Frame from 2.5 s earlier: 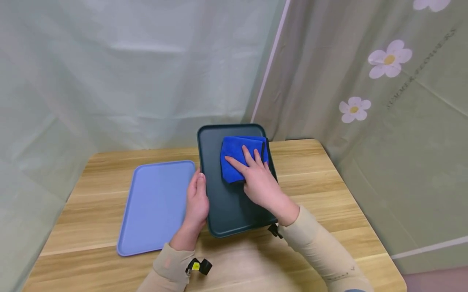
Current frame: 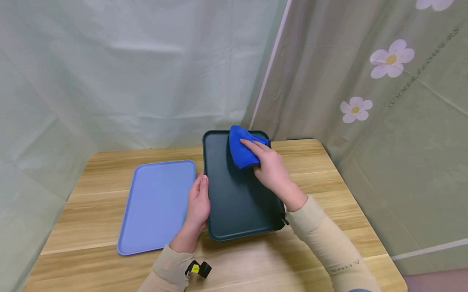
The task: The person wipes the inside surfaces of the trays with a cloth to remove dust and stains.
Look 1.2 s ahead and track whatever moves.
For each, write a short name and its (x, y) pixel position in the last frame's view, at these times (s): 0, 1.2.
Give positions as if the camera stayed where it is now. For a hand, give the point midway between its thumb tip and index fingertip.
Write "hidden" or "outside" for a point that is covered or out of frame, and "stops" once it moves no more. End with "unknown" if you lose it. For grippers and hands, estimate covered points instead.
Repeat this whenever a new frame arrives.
dark green tray: (242, 185) (236, 196)
blue cloth: (246, 147) (260, 141)
right hand: (240, 151) (257, 143)

